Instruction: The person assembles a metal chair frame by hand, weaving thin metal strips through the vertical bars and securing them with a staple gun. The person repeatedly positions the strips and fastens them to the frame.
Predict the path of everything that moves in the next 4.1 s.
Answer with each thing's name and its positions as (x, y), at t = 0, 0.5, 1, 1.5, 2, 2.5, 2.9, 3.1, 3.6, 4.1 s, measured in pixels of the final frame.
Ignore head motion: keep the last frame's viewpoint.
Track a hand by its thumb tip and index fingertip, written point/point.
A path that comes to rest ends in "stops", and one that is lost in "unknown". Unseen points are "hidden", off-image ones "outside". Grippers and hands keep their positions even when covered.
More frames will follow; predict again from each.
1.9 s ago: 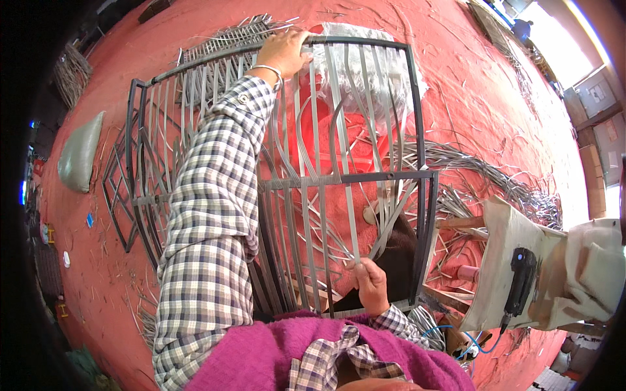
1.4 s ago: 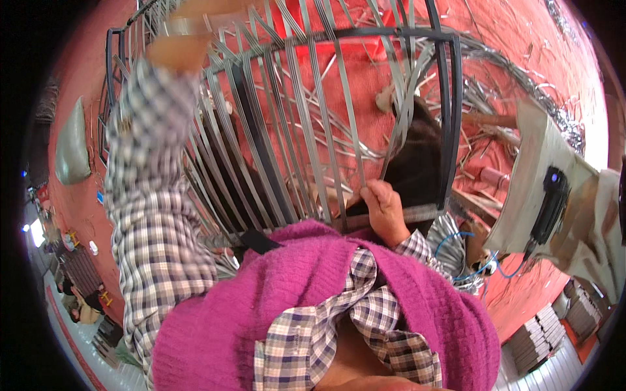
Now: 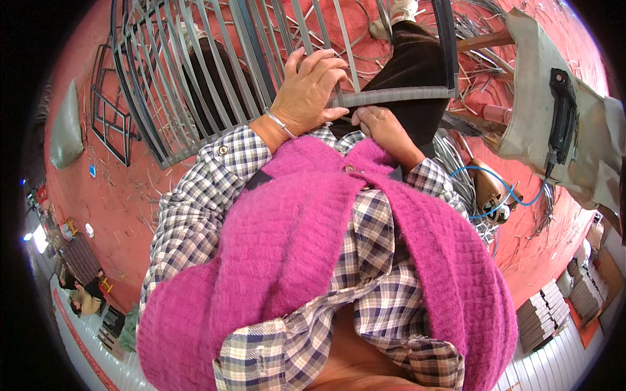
dark metal chair frame with gray strips: (264, 34) (264, 29) outside outside outside outside outside outside outside outside
thin gray weaving strip: (347, 49) (350, 38) (348, 31) (342, 9) outside outside outside outside outside outside
left hand: (343, 108)/(342, 77) (349, 112)/(368, 101) (367, 106)/(371, 106) outside outside outside outside outside outside outside
right hand: (359, 120)/(357, 125) (367, 129)/(366, 131) (403, 86)/(403, 85) (389, 95)/(391, 91) (393, 104)/(395, 99) (395, 105)/(395, 101) (394, 107)/(394, 101) (394, 23)/(385, 11) outside outside

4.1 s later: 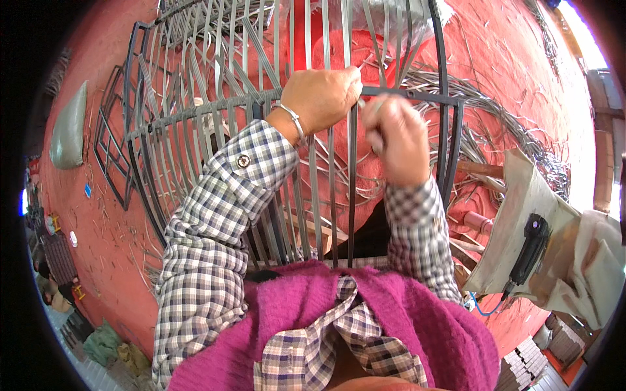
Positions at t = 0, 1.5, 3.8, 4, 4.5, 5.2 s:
dark metal chair frame with gray strips: (274, 100) (274, 96) (252, 90) (253, 92) (257, 92) (263, 90)
black pneumatic staple gun: (529, 249) (529, 249) (538, 241) (507, 215) (415, 117) (431, 115)
thin gray weaving strip: (352, 161) (354, 162) (340, 163) (338, 169) (353, 174) (361, 170)
left hand: (361, 84)/(348, 86) (372, 103)/(368, 79) (347, 56)/(338, 60) (350, 57)/(340, 60) (368, 59)/(357, 63) (366, 57)/(358, 62)
right hand: (369, 106)/(358, 125) (355, 54)/(353, 56) (533, 240)/(535, 242) (514, 226)/(509, 211) (429, 134)/(430, 165) (422, 137)/(423, 154)

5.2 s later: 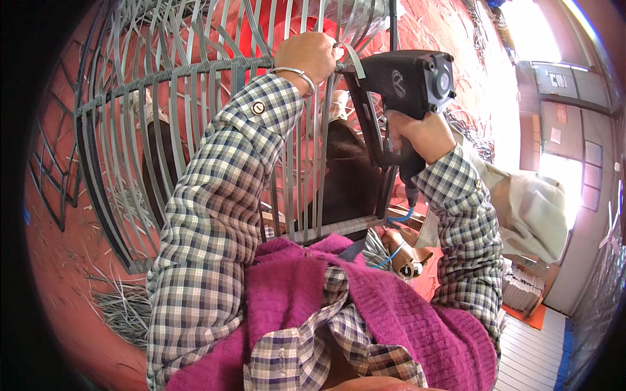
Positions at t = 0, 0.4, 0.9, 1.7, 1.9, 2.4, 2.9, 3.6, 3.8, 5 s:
dark metal chair frame with gray strips: (230, 73) (235, 64) (261, 61) (305, 123) (348, 179) (273, 110) (297, 165) (298, 175) (297, 176) (288, 161)
black pneumatic staple gun: (401, 98) (482, 186) (471, 185) (476, 205) stops
thin gray weaving strip: (324, 147) (312, 143) (338, 144) hidden hidden hidden hidden hidden hidden hidden
long gray wrapping strip: hidden hidden hidden hidden hidden hidden hidden (331, 214) (334, 217) (335, 173)
left hand: (333, 50)/(322, 54) (341, 65)/(306, 66) (376, 76)/(332, 68) unknown
right hand: (387, 114)/(387, 128) (475, 190)/(472, 196) (463, 196)/(473, 194) (425, 201)/(451, 183) (433, 211)/(457, 190) (338, 110)/(343, 99) (361, 224)/(358, 219) (372, 215)/(370, 208) (360, 217)/(358, 210) (333, 191)/(333, 196)

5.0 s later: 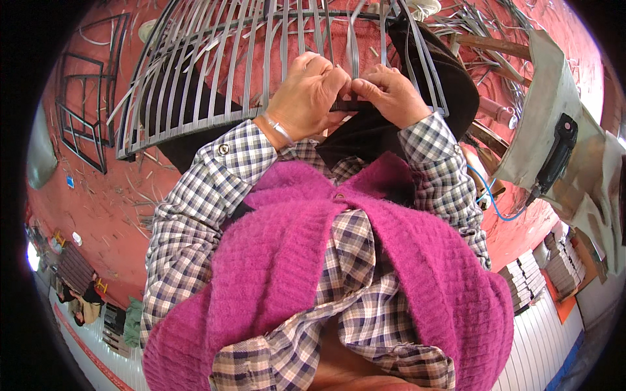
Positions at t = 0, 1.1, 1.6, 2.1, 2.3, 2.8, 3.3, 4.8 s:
long gray wrapping strip: (353, 54) (363, 59) (360, 71) (511, 65) (384, 36) (482, 76) (392, 63) (373, 61)
left hand: (350, 112)/(345, 86) (332, 66)/(333, 62) (357, 85)/(348, 77) (80, 48)/(87, 45) (70, 103)/(72, 104) (455, 83)/(448, 63) outside (330, 117)/(328, 88)
right hand: (349, 79)/(354, 86) (361, 49)/(350, 49) (368, 54)/(354, 37) (557, 131)/(554, 123) (568, 166)/(566, 162) (534, 37)/(509, 15) (414, 106)/(390, 116) (372, 56)/(356, 49)

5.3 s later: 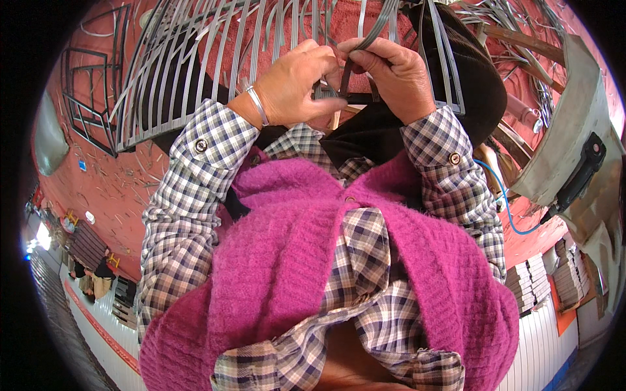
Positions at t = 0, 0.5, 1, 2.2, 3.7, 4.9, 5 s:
dark metal chair frame with gray strips: (274, 37) (270, 37) (267, 41) (250, 53) (247, 49) (247, 49) (275, 29)
black pneumatic staple gun: (582, 171) (582, 171) (582, 171) (545, 129) (535, 145) (569, 157) (571, 164)
long gray wrapping strip: (367, 41) (368, 42) (346, 47) (362, 43) (341, 54) (336, 36) (336, 36)
left hand: (338, 99)/(329, 82) (341, 79)/(340, 60) (346, 86)/(324, 75) (355, 84)/(345, 76) (340, 69)/(331, 62) (333, 67)/(323, 50) (338, 90)/(331, 64)
right hand: (353, 57)/(341, 48) (349, 62)/(340, 53) (539, 118)/(541, 103) (551, 152)/(529, 147) (532, 162)/(520, 184) (560, 162)/(577, 173) (568, 164)/(583, 165)

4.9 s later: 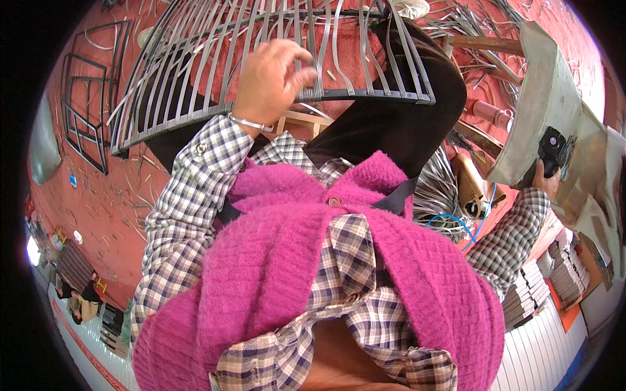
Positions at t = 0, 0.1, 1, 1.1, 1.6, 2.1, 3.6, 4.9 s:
dark metal chair frame with gray strips: (264, 34) (267, 43) (252, 54) (263, 46) (248, 48) (272, 50) stops
black pneumatic staple gun: (550, 152) (552, 156) (538, 160) (538, 160) (538, 160) (538, 160) (538, 160) (561, 167)
long gray wrapping strip: (326, 49) (326, 49) (378, 27) (398, 25) (354, 36) (453, 29) (359, 63) (339, 56)
left hand: (321, 78)/(312, 62) (326, 100)/(319, 76) (336, 104)/(323, 87) (338, 96)/(327, 84) (346, 82)/(335, 79) (95, 72)/(101, 62) outside/(324, 10) (341, 87)/(326, 86)
right hand: (541, 157)/(560, 164) (550, 155)/(564, 154) (395, 53)/(374, 68) (410, 38)/(382, 46) (356, 42)/(355, 31) (495, 65)/(493, 57) (371, 99)/(364, 101) (546, 180)/(558, 185)

